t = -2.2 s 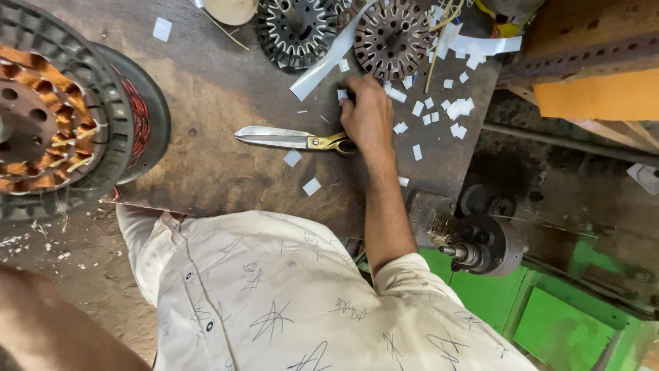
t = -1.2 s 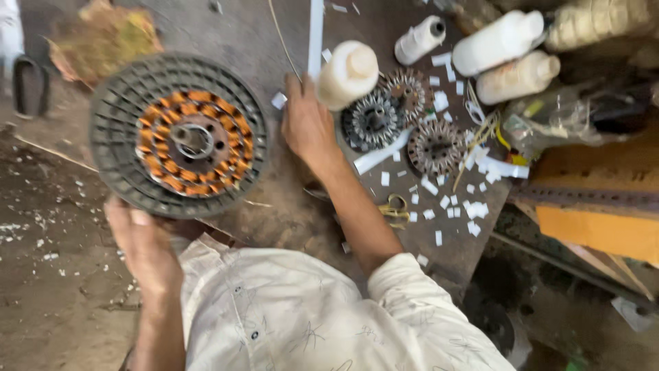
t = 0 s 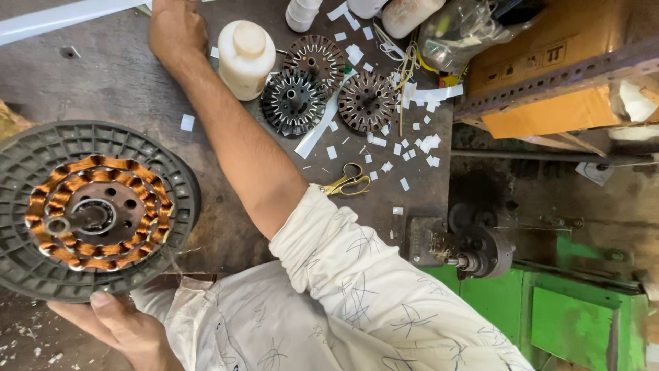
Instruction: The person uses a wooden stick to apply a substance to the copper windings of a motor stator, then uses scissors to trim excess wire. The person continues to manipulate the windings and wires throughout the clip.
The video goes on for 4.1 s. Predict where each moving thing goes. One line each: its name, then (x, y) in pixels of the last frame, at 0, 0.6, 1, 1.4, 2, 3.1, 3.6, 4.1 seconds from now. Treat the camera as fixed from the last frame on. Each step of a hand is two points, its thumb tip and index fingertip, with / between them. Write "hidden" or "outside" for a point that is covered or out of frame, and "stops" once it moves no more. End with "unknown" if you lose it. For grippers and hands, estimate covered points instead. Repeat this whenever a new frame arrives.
short curved white strip: (438, 94) (438, 94) (438, 94) (438, 94) (438, 94) (438, 94) (436, 58) (429, 77)
long white insulation strip: hidden (127, 21) (117, 60) (117, 60) (130, 78) (143, 68) stops
thin pale flexible sleeve: hidden (109, 20) outside outside (160, 30) stops
left hand: (100, 289)/(38, 266) (90, 283)/(49, 274) (32, 281)/(12, 258) (9, 274)/outside (0, 293)/outside unknown
right hand: (162, 8)/outside (159, 37)/(154, 5) (172, 37)/(158, 19) (153, 59)/(146, 36) (144, 73)/(111, 45) (397, 49)/(410, 36) (450, 60)/(452, 52) (374, 46)/(378, 31)

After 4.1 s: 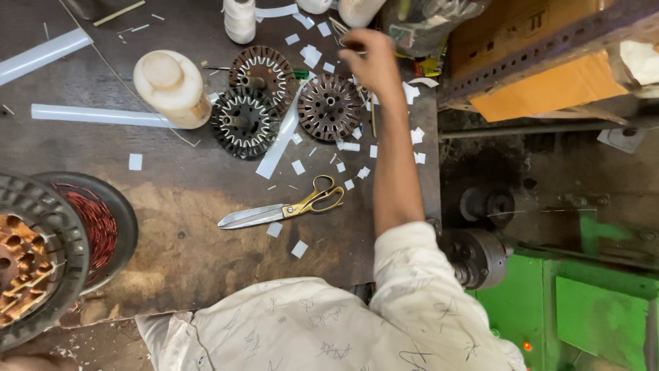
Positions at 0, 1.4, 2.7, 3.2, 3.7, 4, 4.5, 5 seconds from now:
copper-wound motor stator: (21, 268) (21, 268) (80, 327) (83, 321) (36, 291) (37, 285) stops
bunch of small white paper pieces: hidden (339, 27) (172, 254) (184, 186) (175, 183) stops
left hand: (6, 330)/outside outside outside (90, 368)/outside (53, 364)/outside (81, 329)/(55, 324) (111, 326)/(103, 320) (95, 340)/(75, 337)
right hand: (342, 57)/(344, 41) (322, 66)/(323, 46) (96, 327)/(77, 328) (150, 237)/(131, 227) (142, 264)/(115, 254) (151, 299)/(134, 294) (122, 327)/(116, 316) (158, 286)/(163, 292)

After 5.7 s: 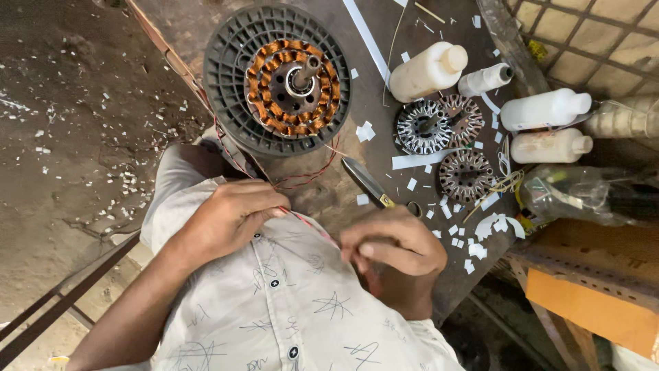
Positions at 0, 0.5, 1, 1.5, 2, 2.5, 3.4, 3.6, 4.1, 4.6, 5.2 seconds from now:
gold-handled scissors: (385, 200) (385, 200) (385, 200) (385, 200) (385, 200) (385, 200) (385, 200) (385, 200) (385, 200) (373, 217) (341, 227)
red and black twisted wire: (304, 221) (317, 209) (329, 235) (352, 198) (335, 91) (331, 92) (249, 236) (139, 183) (160, 182) (101, 153) (46, 193)
left hand: (284, 214)/(289, 203) (305, 206)/(309, 222) (311, 212)/(321, 204) (345, 189)/(348, 185) (331, 74)/(338, 71) (337, 62)/(345, 51) (209, 239)/(224, 227) (138, 197)/(173, 176) (116, 154)/(138, 137) (115, 168)/(128, 158) (48, 220)/(53, 207)
right hand: (360, 247)/(342, 243) (351, 226)/(340, 224) (320, 230)/(319, 222) (356, 202)/(352, 193) (352, 120)/(334, 96) (354, 141)/(323, 94) (269, 232)/(260, 210) (170, 201)/(160, 166) (211, 217)/(199, 186) (387, 230)/(391, 207) (367, 233)/(362, 222)

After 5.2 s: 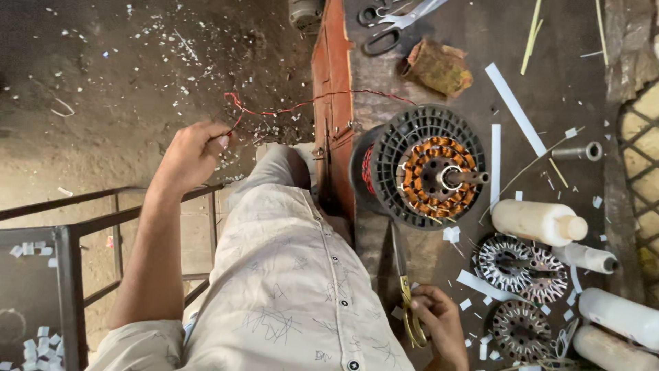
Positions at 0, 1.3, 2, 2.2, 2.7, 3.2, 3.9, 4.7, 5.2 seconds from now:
gold-handled scissors: (405, 285) (310, 193) (275, 178) (278, 184) (341, 149) (365, 169) (349, 199) (339, 184) (353, 192)
red and black twisted wire: (235, 124) (222, 155) (207, 175) (207, 177) (262, 187) (309, 231) (291, 195) (303, 190) (296, 169)
left hand: (222, 142)/(231, 135) (184, 176)/(209, 155) (170, 198)/(194, 177) (168, 200)/(194, 180) (236, 200)/(248, 188) (313, 200)/(317, 202) (290, 153)/(293, 157) (299, 157)/(275, 160) (296, 150)/(285, 152)
right hand: (413, 304)/(412, 292) (333, 225)/(320, 220) (280, 209)/(283, 204) (277, 220)/(285, 209) (305, 210)/(312, 182) (324, 196)/(338, 183) (333, 236)/(350, 219) (321, 210)/(343, 200) (331, 228)/(350, 204)

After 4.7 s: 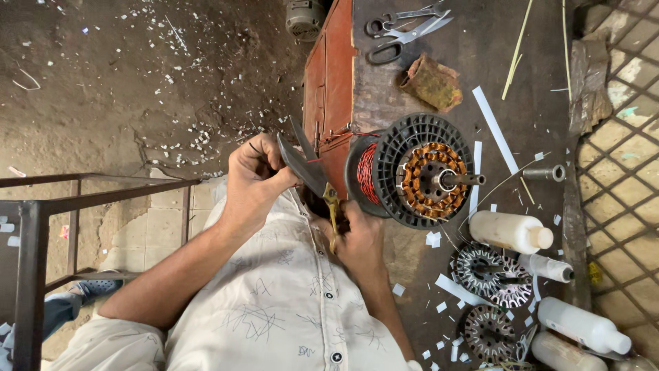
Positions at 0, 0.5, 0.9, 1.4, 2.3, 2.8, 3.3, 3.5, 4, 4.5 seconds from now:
gold-handled scissors: (328, 193) (342, 202) (330, 200) (328, 194) (314, 144) (300, 173) (335, 205) (332, 195) (329, 192) (329, 188)
red and black twisted wire: (300, 201) (293, 179) (305, 199) (304, 200) hidden hidden (268, 211) (266, 213) (309, 151) (311, 155)
left hand: (298, 167)/(273, 168) (295, 159)/(284, 160) (298, 175)/(304, 169) (298, 173)/(305, 167) (331, 251)/(339, 244) (270, 139)/(278, 146) (272, 127)/(281, 132) (294, 147)/(293, 151) (297, 147)/(282, 145) (304, 155)/(279, 149)
right hand: (314, 221)/(337, 212) (324, 240)/(342, 216) (315, 234)/(337, 223) (313, 224)/(339, 213) (309, 193)/(304, 187) (299, 211)/(302, 210) (322, 235)/(330, 222) (321, 234)/(333, 214) (318, 223)/(329, 213) (314, 228)/(330, 211)

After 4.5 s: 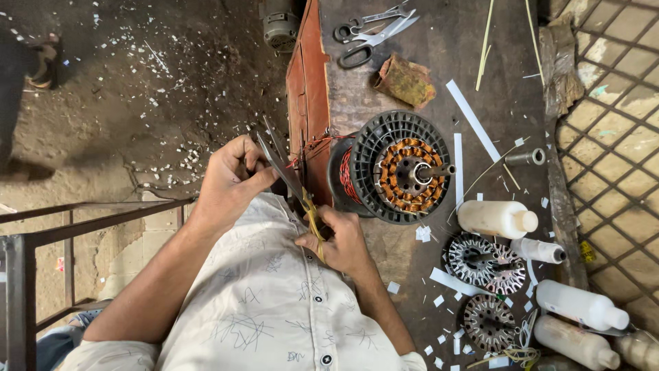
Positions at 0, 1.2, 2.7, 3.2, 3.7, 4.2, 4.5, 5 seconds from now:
gold-handled scissors: (306, 200) (314, 208) (312, 218) (309, 209) (337, 239) (406, 282) (399, 263) (416, 272)
red and black twisted wire: (283, 170) (275, 165) hidden hidden hidden (304, 189) (316, 219) (343, 269)
left hand: (276, 171)/(250, 168) (268, 172)/(259, 172) (281, 196)/(292, 183) (280, 196)/(286, 182) (270, 185)/(274, 183) (302, 196)/(305, 196) (314, 224)/(316, 218) (341, 280)/(342, 277)
right hand: (295, 241)/(310, 222) (299, 237)/(313, 221) (297, 251)/(318, 236) (301, 231)/(321, 226) (341, 270)/(335, 250) (391, 280)/(405, 282) (383, 284)/(400, 274) (349, 277)/(351, 266)

